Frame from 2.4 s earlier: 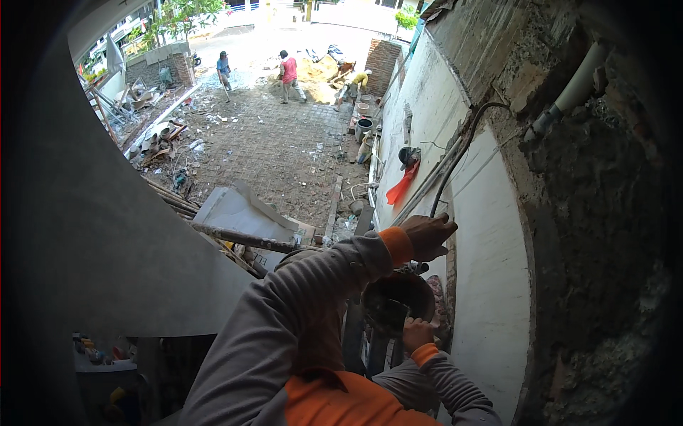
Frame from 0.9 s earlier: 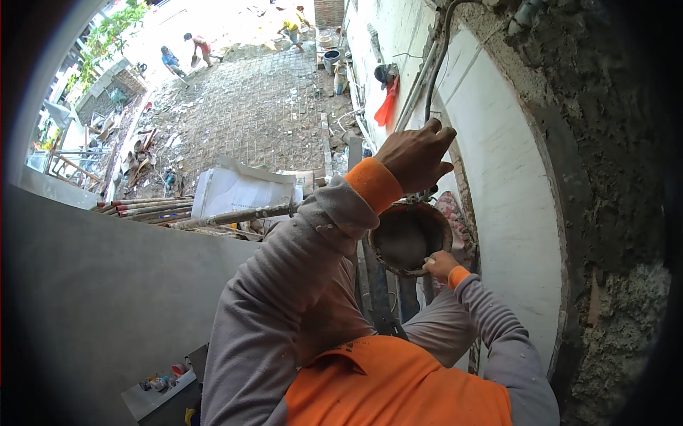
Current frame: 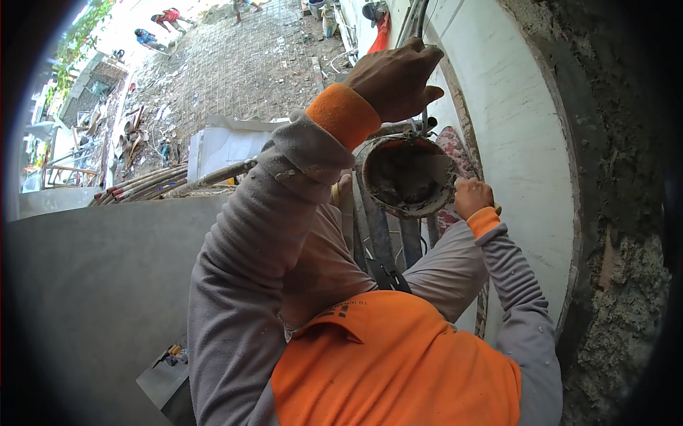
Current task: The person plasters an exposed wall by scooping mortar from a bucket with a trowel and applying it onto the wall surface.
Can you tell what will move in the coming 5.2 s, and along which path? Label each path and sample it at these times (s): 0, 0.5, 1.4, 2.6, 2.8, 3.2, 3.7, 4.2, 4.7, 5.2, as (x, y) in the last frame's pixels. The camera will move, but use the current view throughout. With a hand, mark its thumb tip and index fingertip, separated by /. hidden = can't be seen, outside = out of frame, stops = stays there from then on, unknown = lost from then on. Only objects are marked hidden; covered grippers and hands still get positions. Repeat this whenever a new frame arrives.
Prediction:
metal trowel with wooden handle: (440, 177) (411, 194) (425, 190) hidden hidden hidden hidden hidden hidden (435, 179)
left hand: (440, 90)/(437, 52) (438, 88)/(434, 49) (434, 79)/(433, 42) (442, 73)/(440, 38) (438, 76)/(438, 43) (444, 77)/(445, 45) (449, 81)/(451, 48) (449, 82)/(449, 50) (441, 85)/(442, 51) (439, 90)/(440, 55)
right hand: (459, 187)/(462, 185) (427, 199)/(431, 196) (441, 220)/(450, 206) unknown

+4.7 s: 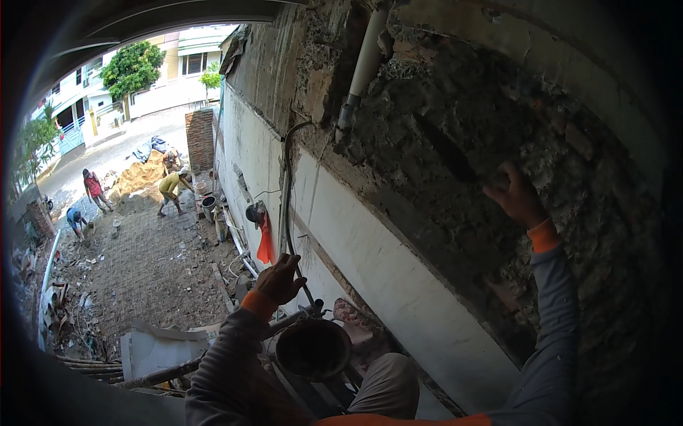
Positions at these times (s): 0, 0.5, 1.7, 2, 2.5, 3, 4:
metal trowel with wooden handle: (459, 162) (337, 342) (356, 346) (364, 336) (343, 331) (340, 326) (355, 325)
dark round mortar bucket: (313, 348) (313, 348) (319, 346) (319, 338) (319, 347) (321, 345) (324, 334)
left hand: (305, 278)/(299, 254) (304, 282)/(298, 258) (298, 323)/(286, 335) (304, 312)/(296, 324) (313, 311)/(305, 325) (317, 309)/(310, 323) (312, 306)/(306, 324)
right hand: (488, 186)/(500, 169) (353, 342)/(355, 339) (373, 352)/(379, 342) (378, 347)/(382, 341) (353, 337)/(352, 333) (351, 338)/(351, 334) (372, 338)/(375, 333)

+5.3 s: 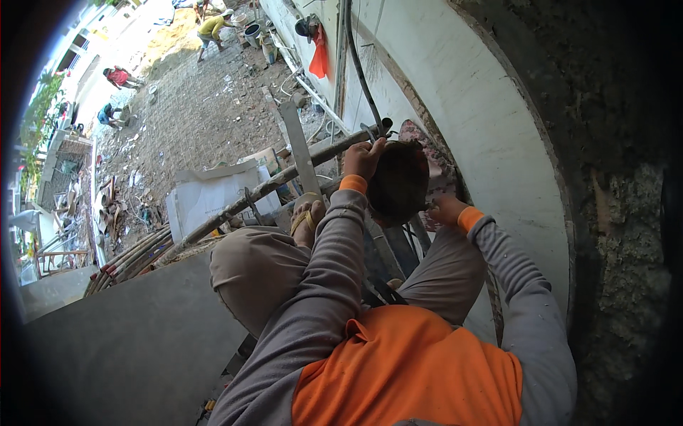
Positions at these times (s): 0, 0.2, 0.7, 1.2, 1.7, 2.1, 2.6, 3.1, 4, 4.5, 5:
metal trowel with wooden handle: (418, 204) (433, 192) (414, 205) (406, 195) (435, 189) (455, 163) (511, 107) hidden hidden hidden hidden
dark round mortar bucket: (398, 181) (397, 186) (398, 184) (396, 181) (378, 169) (353, 174) stops
left hand: (382, 137)/(371, 155) (386, 140)/(372, 157) (384, 135)/(372, 154) (377, 135)/(368, 153) (348, 138)/(338, 158) (316, 142)/(310, 163) (320, 136)/(309, 154) (328, 132)/(314, 147) (333, 129)/(321, 144) stops
right hand: (435, 207)/(438, 204) (454, 199)/(456, 194) (429, 215)/(429, 208) (430, 211)/(429, 198) (470, 219)/(470, 205) (500, 206)/(506, 195) (572, 167)/(577, 148) unknown

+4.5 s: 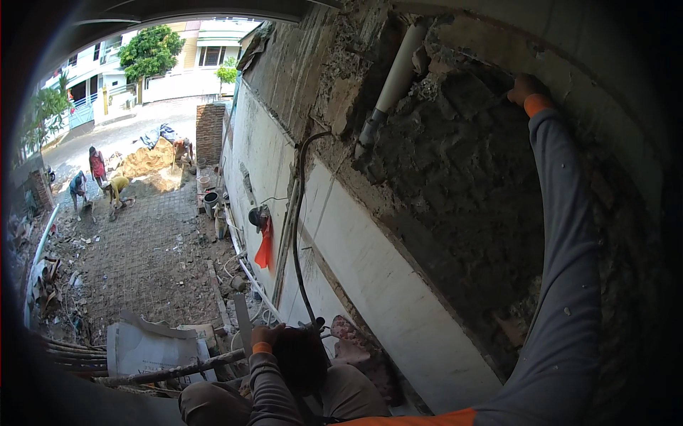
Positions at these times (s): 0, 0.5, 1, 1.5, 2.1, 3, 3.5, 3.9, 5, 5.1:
metal trowel with wooden handle: (491, 81) (492, 68) (496, 60) (460, 86) (514, 92) (491, 55) (488, 72) (515, 85) (494, 123) (506, 119)
right hand: (512, 91)/(520, 86) (525, 88)/(532, 85) (519, 79)/(524, 85) (469, 97)/(478, 100) (544, 105)/(552, 108) (516, 73)/(522, 80) (510, 81)/(519, 88) (536, 90)/(544, 87) (517, 133)/(526, 135) (529, 131)/(538, 133)

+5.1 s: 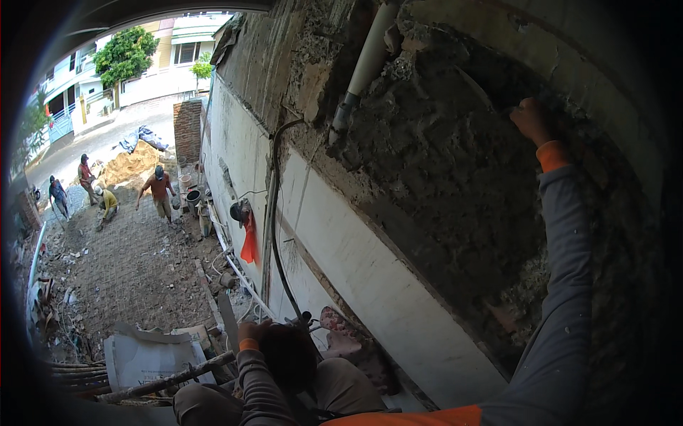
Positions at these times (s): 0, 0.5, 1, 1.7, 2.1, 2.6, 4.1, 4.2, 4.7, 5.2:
metal trowel with wooden handle: (489, 96) (520, 81) (458, 31) (490, 56) (528, 65) (501, 51) (295, 335) (294, 328) (304, 360) (303, 372)
right hand: (515, 108)/(524, 110) (545, 83)/(551, 78) (484, 49)/(494, 57) (517, 63)/(527, 63) (564, 80)/(570, 73) (528, 56)/(540, 50) (321, 333)/(321, 330) (318, 331)/(318, 328) (326, 354)/(324, 354) (328, 371)/(324, 364)

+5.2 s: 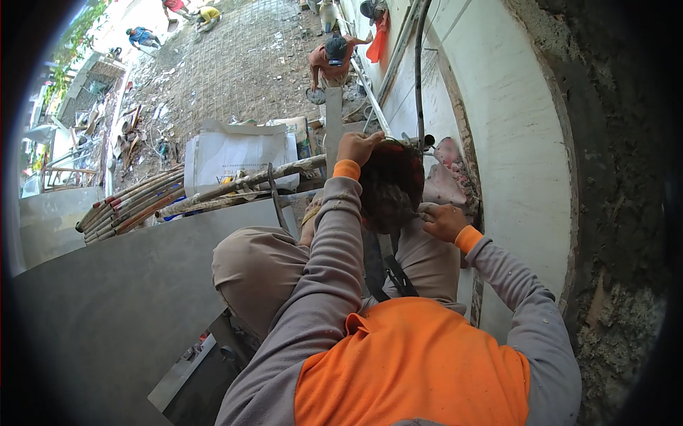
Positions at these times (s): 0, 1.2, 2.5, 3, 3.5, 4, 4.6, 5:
metal trowel with wooden handle: (400, 209) hidden hidden hidden hidden hidden hidden (433, 179)
left hand: (382, 130)/(369, 146) (385, 123)/(368, 134) (392, 125)/(375, 133) (388, 125)/(371, 134) (392, 125)/(374, 134) (393, 123)/(377, 130) (392, 126)/(372, 130) (388, 122)/(378, 129)

